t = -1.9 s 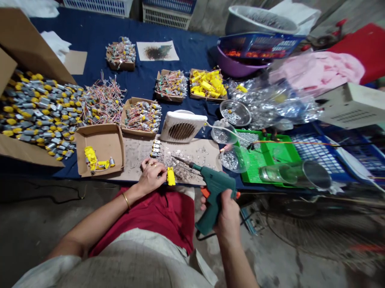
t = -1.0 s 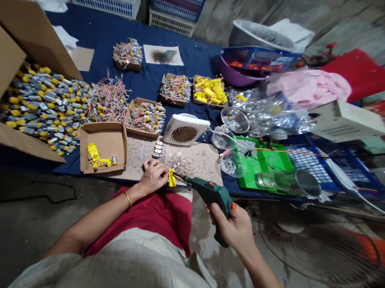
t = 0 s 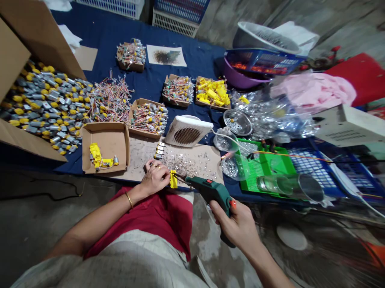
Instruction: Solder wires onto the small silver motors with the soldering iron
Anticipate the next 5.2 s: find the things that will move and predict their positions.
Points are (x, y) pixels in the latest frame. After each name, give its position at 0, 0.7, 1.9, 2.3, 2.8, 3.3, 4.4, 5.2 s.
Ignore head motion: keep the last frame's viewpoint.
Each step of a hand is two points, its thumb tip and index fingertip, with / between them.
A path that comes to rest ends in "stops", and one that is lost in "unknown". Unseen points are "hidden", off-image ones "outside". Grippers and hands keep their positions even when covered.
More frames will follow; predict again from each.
green soldering gun: (217, 194) (220, 192) (218, 189) (222, 193) (231, 203) (228, 202) (200, 183) (199, 183)
right hand: (211, 199)/(221, 218) (213, 196)/(221, 214) (211, 194)/(226, 215) (215, 198)/(223, 216) (230, 207)/(222, 220) (229, 205)/(221, 217) (212, 182)/(200, 174) (212, 181)/(196, 174)

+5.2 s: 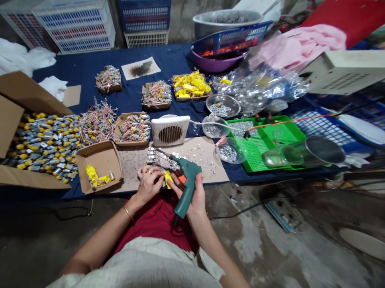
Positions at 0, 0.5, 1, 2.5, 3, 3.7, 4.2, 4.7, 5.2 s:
green soldering gun: (189, 177) (191, 177) (191, 178) (289, 187) (281, 184) (270, 180) (210, 176) stops
yellow plastic holder with wired motor: (168, 178) (168, 178) (169, 179) (185, 80) hidden hidden hidden hidden hidden
yellow plastic holder with wired motor: (91, 173) (91, 173) (91, 173) (91, 173) (91, 173) (91, 173) (91, 173) (89, 167) (86, 157)
left hand: (162, 176)/(162, 176) (159, 180)/(162, 165) (164, 181)/(163, 167) (184, 91)/(185, 81) (194, 75)/(190, 73) (154, 69)/(158, 69) (83, 170)/(87, 167) (89, 169)/(93, 165) (87, 160)/(86, 155)
right hand: (200, 171)/(185, 169) (201, 172)/(188, 169) (202, 174)/(188, 169) (319, 190)/(287, 174) unknown

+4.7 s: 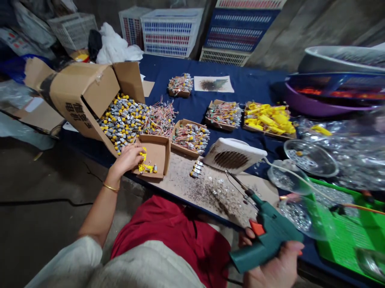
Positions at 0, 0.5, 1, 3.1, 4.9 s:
green soldering gun: (277, 236) (278, 235) (289, 242) hidden (274, 246)
yellow plastic holder with wired motor: (143, 154) (151, 147) (193, 155) (184, 175) (202, 196)
left hand: (143, 156)/(146, 155) (153, 150)/(151, 145) (193, 164)/(192, 158) (180, 173)/(184, 173) (209, 220)/(211, 224)

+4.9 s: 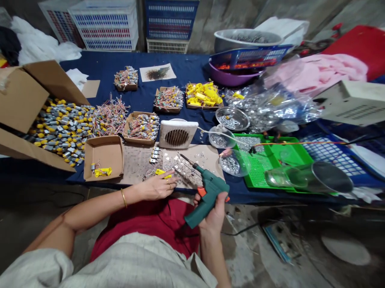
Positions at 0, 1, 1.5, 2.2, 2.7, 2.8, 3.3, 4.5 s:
green soldering gun: (211, 190) (204, 174) (205, 173) (205, 204) (196, 206) stops
left hand: (169, 191)/(171, 194) (151, 166)/(152, 168) (154, 162)/(155, 165) (154, 182)/(155, 183) (153, 183)/(153, 184) stops
right hand: (223, 190)/(203, 186) (211, 171)/(201, 175) (210, 170)/(201, 173) (214, 202)/(198, 206) (202, 204)/(192, 214) (202, 204)/(191, 214) (200, 202)/(189, 213) (196, 204)/(189, 219)

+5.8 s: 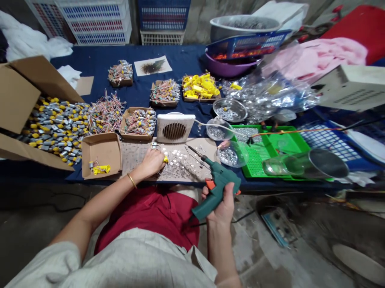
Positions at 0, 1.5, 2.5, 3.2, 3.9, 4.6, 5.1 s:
green soldering gun: (221, 182) (181, 168) (180, 170) stops
yellow plastic holder with wired motor: (165, 159) (161, 172) stops
left hand: (164, 163)/(162, 162) (151, 165)/(153, 165) (158, 169)/(160, 170) stops
right hand: (231, 182)/(209, 179) (189, 164)/(178, 163) (186, 167)/(174, 165) stops

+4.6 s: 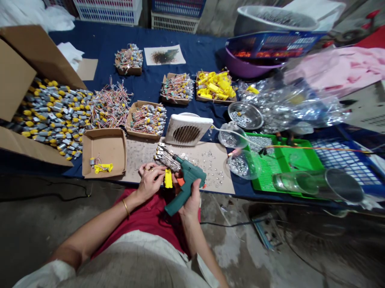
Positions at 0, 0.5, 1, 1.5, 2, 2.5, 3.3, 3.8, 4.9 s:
green soldering gun: (190, 178) (192, 180) (210, 194) (215, 210) (210, 206) (204, 202) (202, 200) stops
right hand: (198, 178)/(184, 173) (200, 179)/(185, 174) (217, 193)/(200, 191) (210, 212)/(210, 226) (205, 211)/(205, 225) (199, 206)/(207, 226) (196, 204)/(205, 223) (191, 205)/(199, 218) (193, 204)/(197, 213)

